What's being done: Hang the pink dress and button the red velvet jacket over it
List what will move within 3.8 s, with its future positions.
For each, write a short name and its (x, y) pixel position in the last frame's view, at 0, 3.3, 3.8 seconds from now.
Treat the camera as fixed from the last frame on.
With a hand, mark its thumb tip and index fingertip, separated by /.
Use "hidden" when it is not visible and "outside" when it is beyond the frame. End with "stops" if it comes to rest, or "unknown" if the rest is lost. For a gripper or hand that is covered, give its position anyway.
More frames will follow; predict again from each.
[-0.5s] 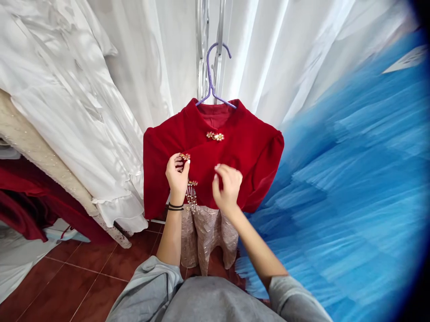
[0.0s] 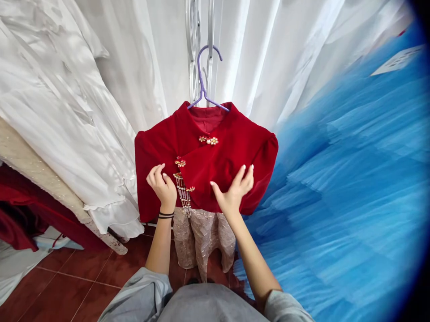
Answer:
pink brocade dress: (204, 238) (204, 238) (196, 207)
left hand: (165, 173)/(165, 164) (129, 164)/(127, 155) (134, 140)/(137, 143)
right hand: (214, 179)/(240, 164) (227, 196)/(225, 197) (264, 132)/(256, 128)

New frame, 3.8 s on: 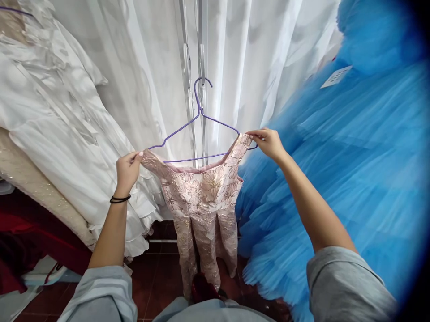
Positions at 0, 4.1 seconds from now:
pink brocade dress: (204, 207) (198, 242)
left hand: (142, 154)/(144, 157) (161, 212)/(156, 212)
right hand: (251, 137)/(244, 134) (227, 219)/(224, 229)

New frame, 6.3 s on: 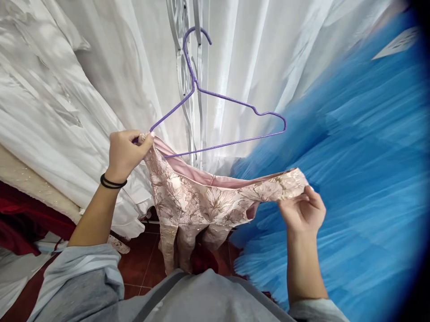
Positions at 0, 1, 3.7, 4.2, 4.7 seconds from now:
red velvet jacket: (204, 260) (204, 260) (205, 245) (232, 233) (211, 228)
pink brocade dress: (202, 207) (209, 193) (196, 189) stops
left hand: (152, 136)/(134, 150) (141, 125)/(141, 131) (204, 243)/(200, 247) (211, 254)/(213, 242) (166, 213)/(165, 211)

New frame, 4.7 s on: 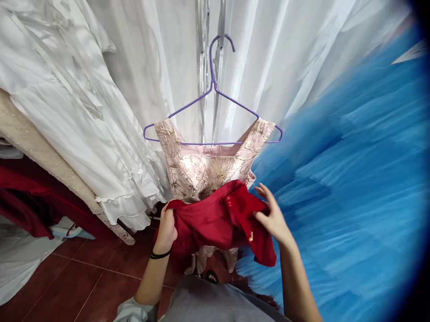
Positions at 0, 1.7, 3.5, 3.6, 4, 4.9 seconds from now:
red velvet jacket: (218, 222) (100, 191) (182, 162) (181, 161) (179, 166) (176, 169)
left hand: (177, 204)/(176, 202) (60, 196)/(42, 189) (172, 123)/(166, 115) (173, 125)/(170, 120) (179, 141)/(171, 118) (171, 143)/(173, 122)
right hand: (251, 212)/(253, 188) (113, 115)/(103, 117) unknown

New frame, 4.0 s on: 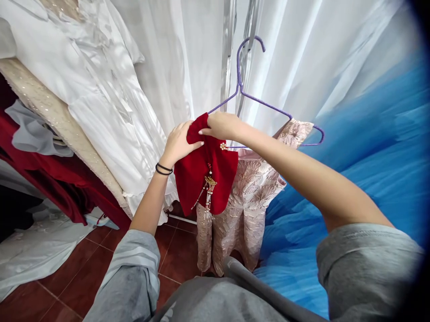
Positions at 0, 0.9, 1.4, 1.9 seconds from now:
red velvet jacket: (204, 168) (199, 171) (190, 155) (188, 158)
left hand: (201, 144)/(195, 122) (194, 146)/(196, 125) (164, 135)/(168, 134) (160, 134)/(157, 141)
right hand: (202, 133)/(213, 132) (199, 141)/(196, 139) (218, 118)/(211, 115) (228, 114)/(233, 124)

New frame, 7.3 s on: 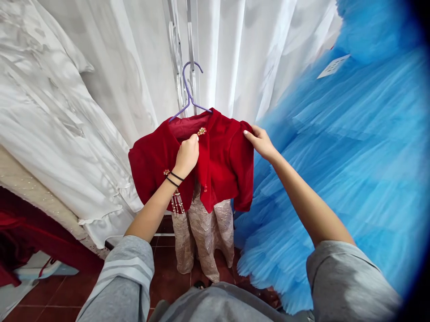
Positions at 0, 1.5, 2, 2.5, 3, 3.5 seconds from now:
left hand: (196, 139)/(200, 145) (191, 129)/(187, 130) (200, 140)/(197, 141) (203, 149)/(201, 138) (181, 159)/(182, 160) (171, 161)/(166, 154)

